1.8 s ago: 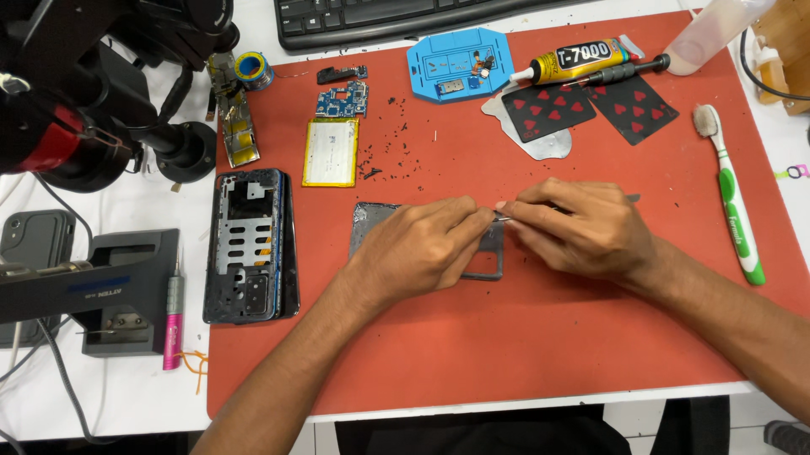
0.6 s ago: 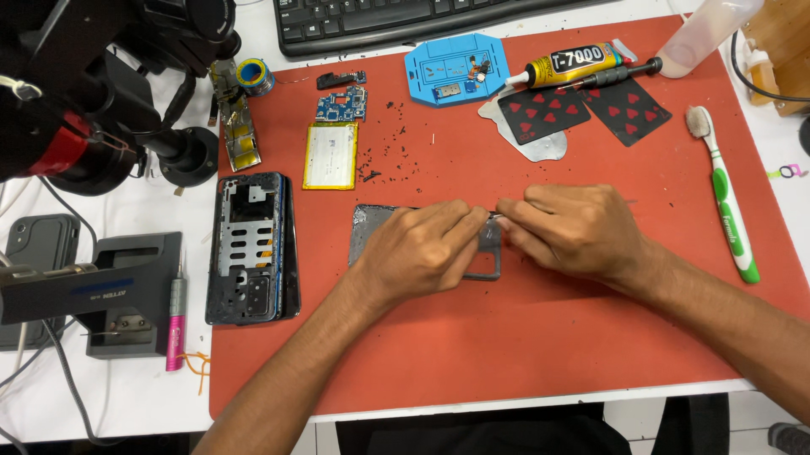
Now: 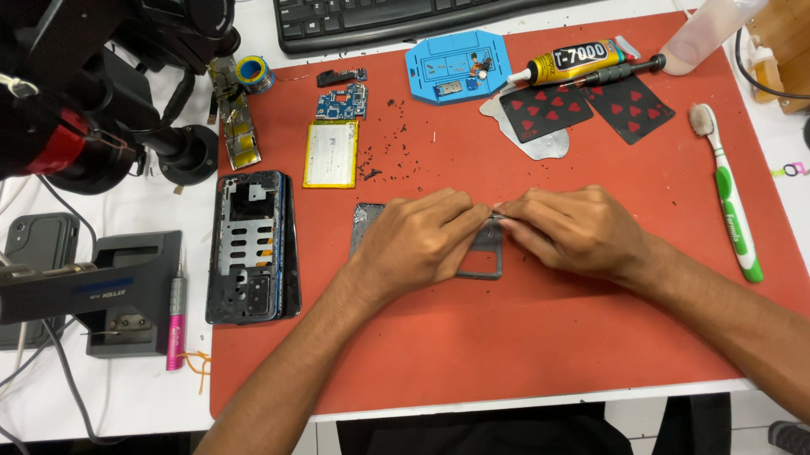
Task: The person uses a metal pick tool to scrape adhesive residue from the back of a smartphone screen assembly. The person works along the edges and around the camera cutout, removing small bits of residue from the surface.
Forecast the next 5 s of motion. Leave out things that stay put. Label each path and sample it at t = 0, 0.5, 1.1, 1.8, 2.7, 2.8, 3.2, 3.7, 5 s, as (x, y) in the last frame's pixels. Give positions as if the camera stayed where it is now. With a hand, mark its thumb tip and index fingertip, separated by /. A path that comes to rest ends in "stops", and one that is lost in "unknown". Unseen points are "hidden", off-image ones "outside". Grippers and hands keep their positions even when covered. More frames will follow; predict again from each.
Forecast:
metal tweezers: (504, 217) (507, 223) (506, 219) (504, 215) (509, 214) (510, 214) (513, 213) (515, 224) (405, 118)
left hand: (475, 220)/(486, 211) (482, 226)/(496, 219) (482, 224)/(489, 218) (473, 217)/(487, 209) (470, 220)/(475, 215) (439, 195)/(451, 197) (473, 210)/(485, 208) (482, 217)/(486, 217) (356, 128)/(365, 126)
right hand: (509, 215)/(500, 214) (515, 224)/(520, 230) (514, 217)/(522, 225) (508, 216)/(512, 218) (528, 210)/(554, 230) (533, 197)/(564, 211) (510, 215)/(507, 207) (510, 216)/(506, 213) (397, 124)/(382, 116)

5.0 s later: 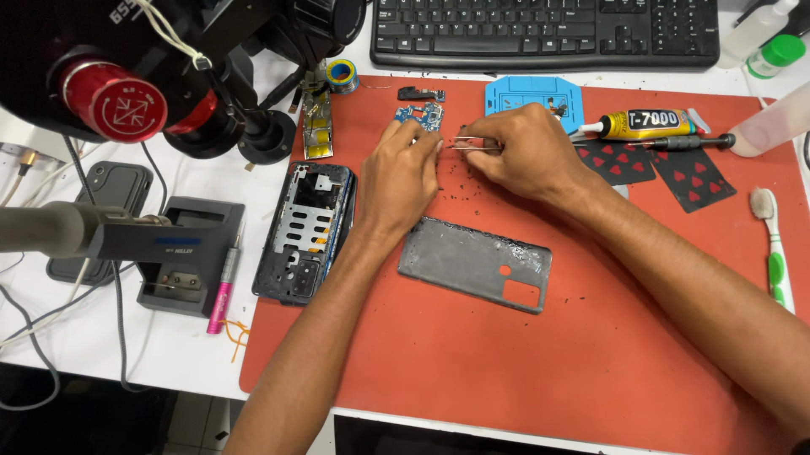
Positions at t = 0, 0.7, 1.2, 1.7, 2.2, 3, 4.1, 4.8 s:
metal tweezers: (478, 144) (520, 126) (585, 222) (615, 258) (620, 260) (611, 254) stops
left hand: (435, 145)/(442, 144) (494, 231)/(488, 214) (501, 314)/(503, 244) (511, 318)/(499, 244) (508, 320)/(501, 248) (502, 312)/(512, 251) (500, 311)/(512, 253) (489, 311)/(509, 250)
right hand: (469, 148)/(457, 138) (530, 127)/(514, 125) (559, 230)/(554, 211) (567, 252)/(564, 251) (570, 257)/(562, 254) (566, 245)/(566, 259) (569, 244)/(568, 263) (577, 262)/(550, 246)

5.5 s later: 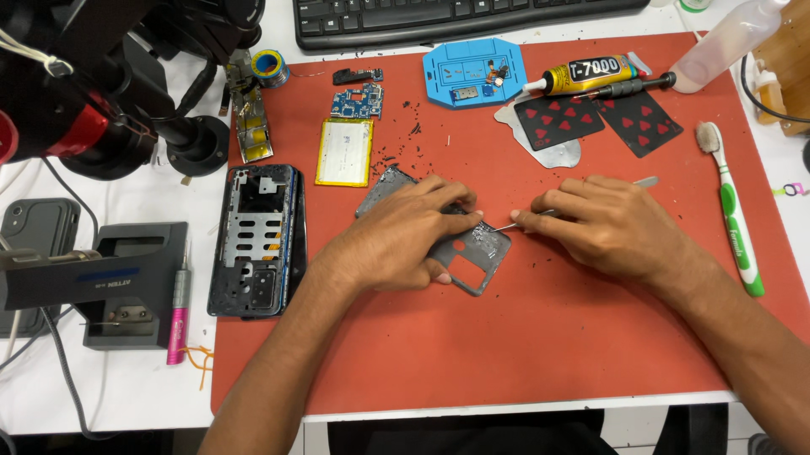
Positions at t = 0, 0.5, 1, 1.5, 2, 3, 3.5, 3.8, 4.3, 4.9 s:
metal tweezers: (575, 206) (576, 212) (573, 213) (576, 210) (573, 211) (564, 234) (561, 237) (567, 237) (567, 233) (561, 243)
left hand: (448, 285)/(480, 222) (441, 278)/(482, 220) (442, 277)/(483, 220) (437, 276)/(484, 222) (429, 266)/(485, 234) (466, 285)/(478, 228) (467, 285)/(467, 225) stops
right hand: (535, 221)/(518, 216) (530, 227)/(532, 226) (534, 225)/(519, 224) (526, 222)/(516, 220) (536, 219)/(528, 222) (518, 251)/(544, 246) (521, 257)/(541, 250) (517, 265)/(517, 249) (525, 248)/(519, 246) (518, 269)/(521, 247)

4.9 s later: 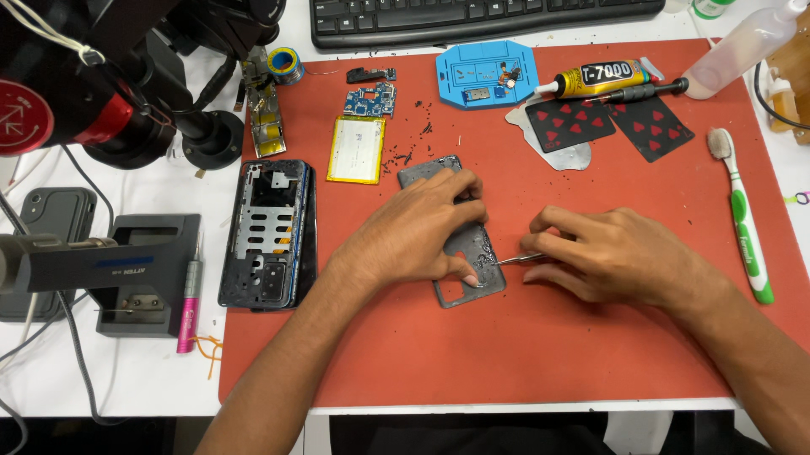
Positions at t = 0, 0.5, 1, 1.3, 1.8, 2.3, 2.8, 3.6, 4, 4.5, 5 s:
metal tweezers: (570, 244) (576, 240) (576, 239) (571, 243) (571, 243) (571, 244) (571, 244) (571, 245) (573, 237) (564, 227) (572, 249)
right hand: (525, 269)/(529, 248) (538, 251)/(529, 248) (535, 251)/(537, 249) (531, 257)/(546, 249) (529, 255)/(547, 250) (531, 257)/(545, 249) (530, 258)/(549, 250) (527, 267)/(533, 244) (528, 251)/(530, 243) (525, 245)/(526, 239) (535, 256)/(544, 249)

